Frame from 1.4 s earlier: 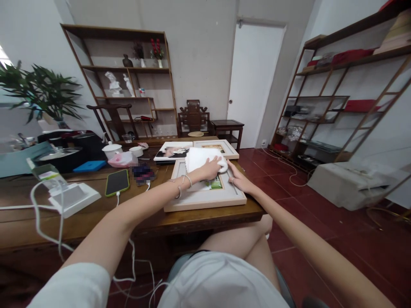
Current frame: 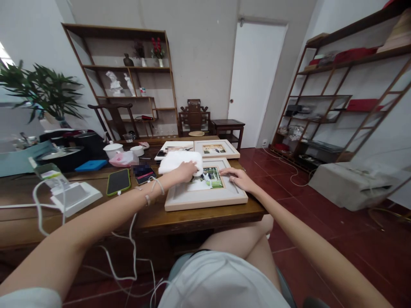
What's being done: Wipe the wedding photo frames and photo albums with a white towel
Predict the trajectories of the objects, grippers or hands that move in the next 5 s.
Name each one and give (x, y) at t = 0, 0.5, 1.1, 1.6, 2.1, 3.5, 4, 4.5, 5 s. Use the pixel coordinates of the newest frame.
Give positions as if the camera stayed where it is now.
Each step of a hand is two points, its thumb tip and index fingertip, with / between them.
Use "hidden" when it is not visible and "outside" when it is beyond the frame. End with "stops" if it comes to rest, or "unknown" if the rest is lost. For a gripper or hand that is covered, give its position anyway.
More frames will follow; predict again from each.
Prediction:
white towel: (181, 163) (189, 163) (174, 166) (170, 190) (173, 167) (174, 175) (177, 171) (181, 167) (181, 181)
left hand: (189, 173)/(194, 175) (196, 173)/(202, 173) (184, 172)/(186, 173) (180, 205)/(185, 205) (185, 174)/(185, 178) (185, 180)/(187, 181) (185, 182)/(190, 184) (193, 179)/(196, 175) (192, 195)/(196, 195)

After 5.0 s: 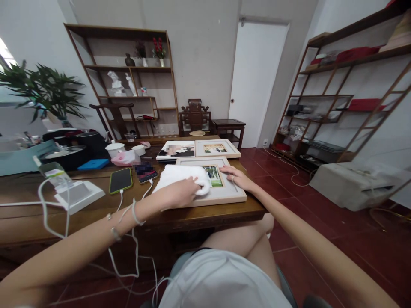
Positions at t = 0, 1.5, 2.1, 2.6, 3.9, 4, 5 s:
white towel: (182, 180) (187, 160) (192, 175) (193, 175) (201, 182) (199, 172) (202, 161)
left hand: (193, 193)/(197, 194) (190, 170)/(200, 168) (198, 187)/(209, 184) (199, 186)/(207, 190) (209, 194)/(217, 195) (207, 185)/(216, 183) (210, 172)/(219, 169)
right hand: (229, 178)/(218, 171) (231, 179)/(219, 171) (231, 180)/(219, 171) (231, 180)/(219, 171) (231, 180)/(219, 171) (231, 180)/(219, 171) (232, 180)/(223, 161)

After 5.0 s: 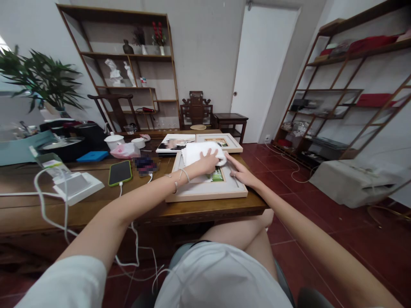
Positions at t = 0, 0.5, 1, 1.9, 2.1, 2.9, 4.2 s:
white towel: (203, 155) (207, 174) (204, 162) (212, 152) (206, 152) (181, 174) (179, 161)
left hand: (210, 166)/(220, 163) (216, 186)/(221, 189) (212, 174)/(218, 172) (219, 160)/(223, 159) (211, 161)/(215, 162) (180, 187)/(189, 192) (186, 171)/(192, 170)
right hand: (232, 174)/(224, 155) (232, 172)/(221, 161) (231, 173)/(221, 162) (231, 174)/(220, 165) (231, 174)/(220, 165) (232, 173)/(221, 163) (232, 174)/(222, 162)

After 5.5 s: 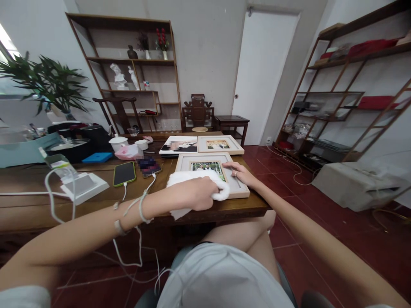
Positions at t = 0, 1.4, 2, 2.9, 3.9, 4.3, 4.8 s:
white towel: (196, 186) (185, 167) (183, 153) (183, 152) (187, 154) (187, 176) (188, 156)
left hand: (207, 198)/(211, 203) (191, 178)/(198, 178) (188, 163)/(195, 161) (186, 161)/(194, 159) (190, 163)/(198, 162) (194, 192)/(202, 191) (191, 168)/(201, 165)

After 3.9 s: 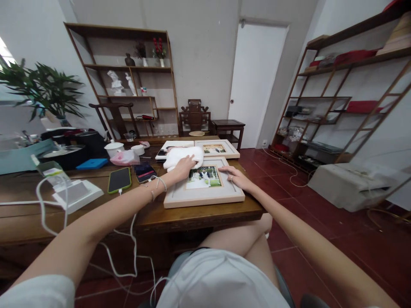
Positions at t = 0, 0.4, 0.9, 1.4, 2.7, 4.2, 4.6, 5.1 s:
white towel: (184, 158) (183, 181) (185, 161) (184, 186) (197, 175) (203, 183) (203, 163) (208, 184)
left hand: (186, 167)/(194, 166) (191, 197)/(198, 195) (187, 172)/(198, 169) (187, 200)/(200, 204) (203, 189)/(213, 184) (212, 197)/(216, 199) (209, 176)/(219, 170) (216, 197)/(221, 202)
right hand: (229, 179)/(219, 170) (229, 179)/(219, 170) (230, 179)/(219, 170) (230, 179)/(219, 170) (230, 179)/(219, 170) (226, 175)/(218, 170) (224, 172)/(220, 161) (225, 171)/(217, 167)

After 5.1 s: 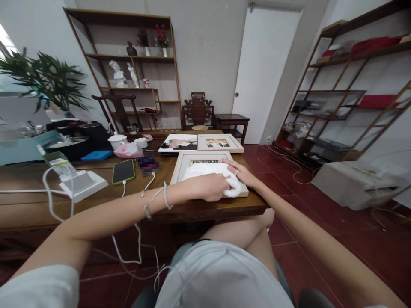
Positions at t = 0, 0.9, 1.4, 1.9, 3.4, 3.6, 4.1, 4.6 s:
white towel: (211, 178) (215, 154) (187, 153) (179, 179) (212, 176) (203, 178) (180, 169) (182, 162)
left hand: (219, 191)/(224, 196) (216, 160)/(224, 164) (190, 161)/(195, 165) (181, 194)/(195, 193) (224, 193)/(229, 193) (213, 191)/(218, 192) (185, 177)/(193, 179) (187, 172)/(195, 174)
right hand: (228, 166)/(221, 161) (233, 174)/(220, 166) stops

